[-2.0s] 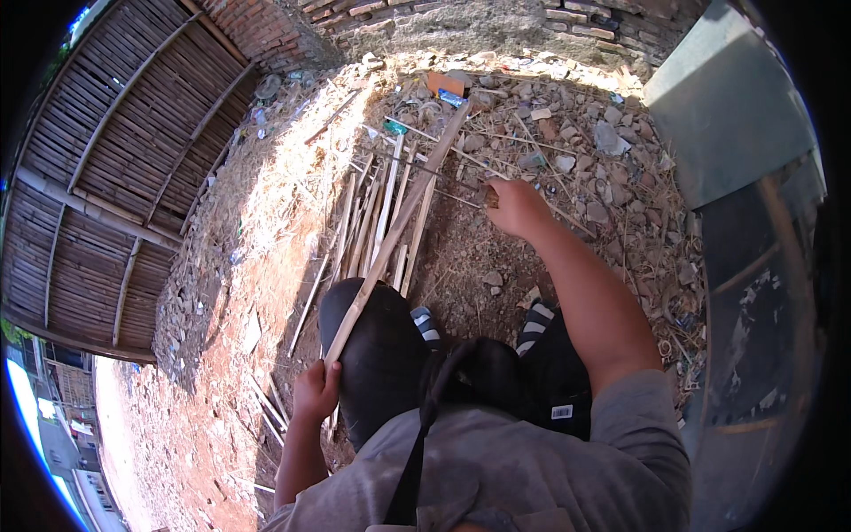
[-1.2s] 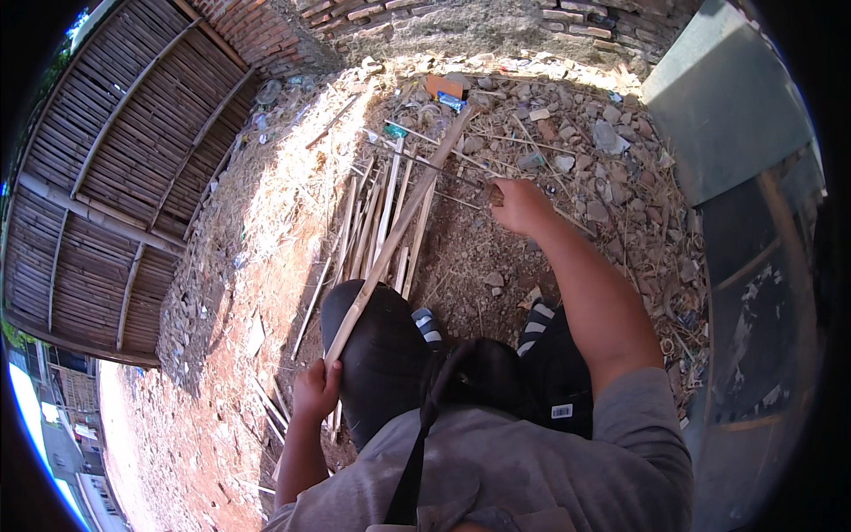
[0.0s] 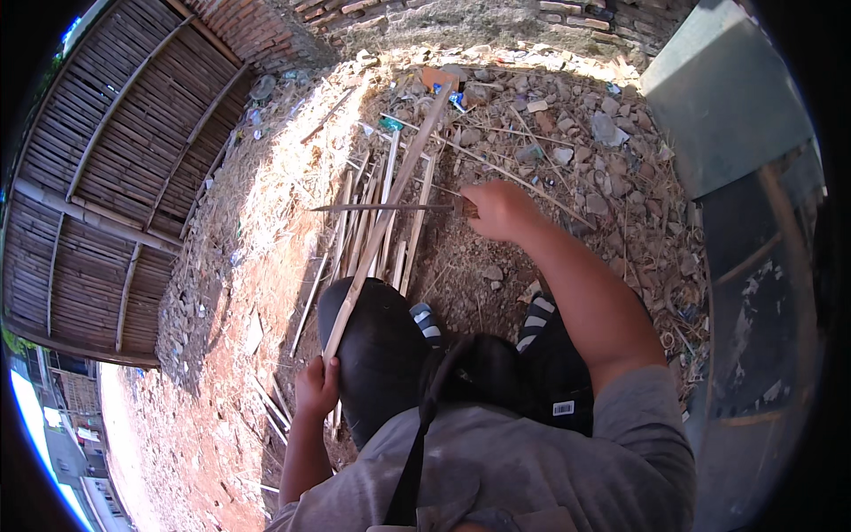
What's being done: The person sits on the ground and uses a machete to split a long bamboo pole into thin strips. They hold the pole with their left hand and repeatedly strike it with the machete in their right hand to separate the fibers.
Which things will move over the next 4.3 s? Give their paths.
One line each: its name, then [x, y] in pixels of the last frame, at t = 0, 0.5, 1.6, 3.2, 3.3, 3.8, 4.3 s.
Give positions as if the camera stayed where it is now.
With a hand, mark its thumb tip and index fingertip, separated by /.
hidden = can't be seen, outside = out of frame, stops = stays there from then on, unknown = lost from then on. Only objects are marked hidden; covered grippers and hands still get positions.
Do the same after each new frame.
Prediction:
machete with wooden handle: [394, 206] [378, 259] [408, 186] [467, 147] [423, 171] [455, 159] [472, 141]
long flat bamboo strip: [379, 231] [382, 232] [381, 231] [398, 248] stops
right hand: [476, 218]/[475, 203] [460, 245]/[454, 235] [484, 212]/[482, 194] [503, 191]/[507, 178] [492, 211]/[492, 195] [500, 200]/[500, 185] [504, 186]/[506, 173]

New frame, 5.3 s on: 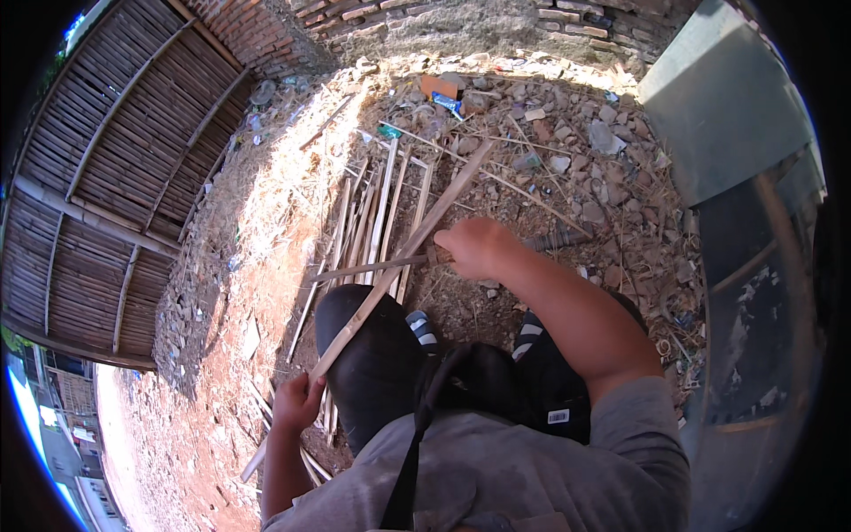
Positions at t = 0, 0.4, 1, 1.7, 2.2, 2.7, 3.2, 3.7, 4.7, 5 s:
machete with wooden handle: [383, 265] [455, 161] [447, 152] [456, 159] [394, 236] [385, 279] [410, 200] [492, 157] [386, 283] [480, 155]
right hand: [465, 256]/[459, 244] [504, 206]/[502, 188] [507, 200]/[505, 184] [507, 204]/[499, 184] [477, 235]/[472, 223] [465, 258]/[459, 243] [488, 224]/[484, 212] [520, 191]/[519, 177] [468, 257]/[461, 246] [522, 197]/[518, 181]

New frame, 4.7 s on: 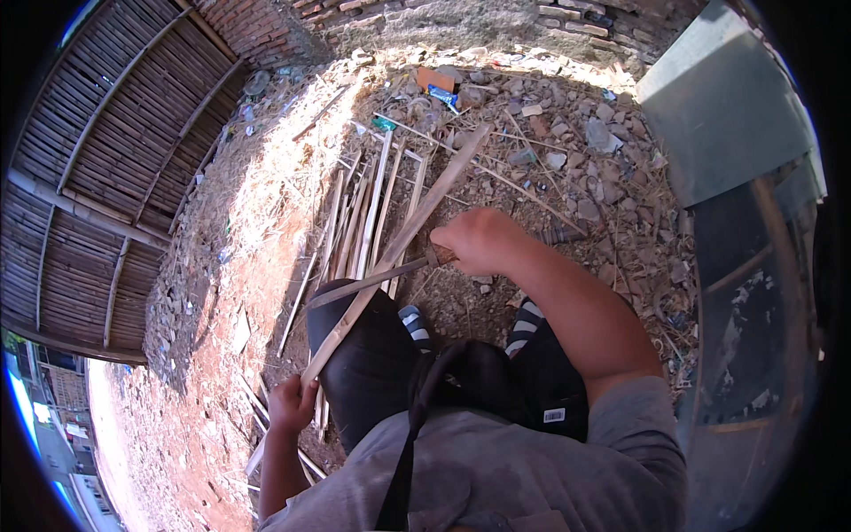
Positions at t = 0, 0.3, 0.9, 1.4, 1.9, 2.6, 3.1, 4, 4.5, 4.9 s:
machete with wooden handle: [380, 278] [478, 150] [451, 147] [380, 278] [384, 243] [384, 263] [477, 145] [383, 266] [387, 236] [381, 267]
right hand: [463, 253]/[457, 241] [520, 193]/[516, 177] [509, 194]/[509, 175] [463, 250]/[455, 235] [472, 236]/[464, 221] [467, 245]/[460, 230] [512, 187]/[518, 173] [465, 249]/[464, 233] stops

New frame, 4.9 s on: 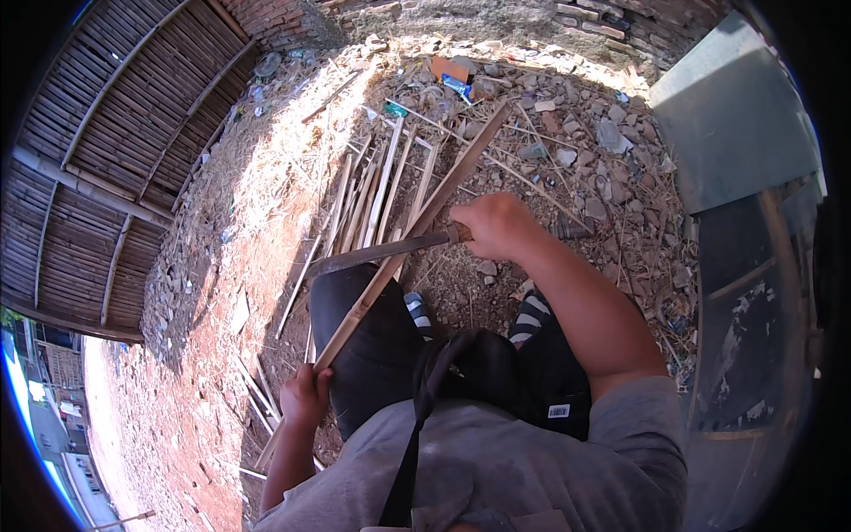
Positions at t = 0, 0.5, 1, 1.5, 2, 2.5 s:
machete with wooden handle: [391, 249] [395, 234] [397, 243] [392, 250] [406, 205] [438, 157]
right hand: [476, 231]/[474, 219] [484, 225]/[481, 207] [492, 221]/[483, 200] [486, 223]/[477, 206] [499, 213]/[491, 198] [513, 198]/[512, 181]

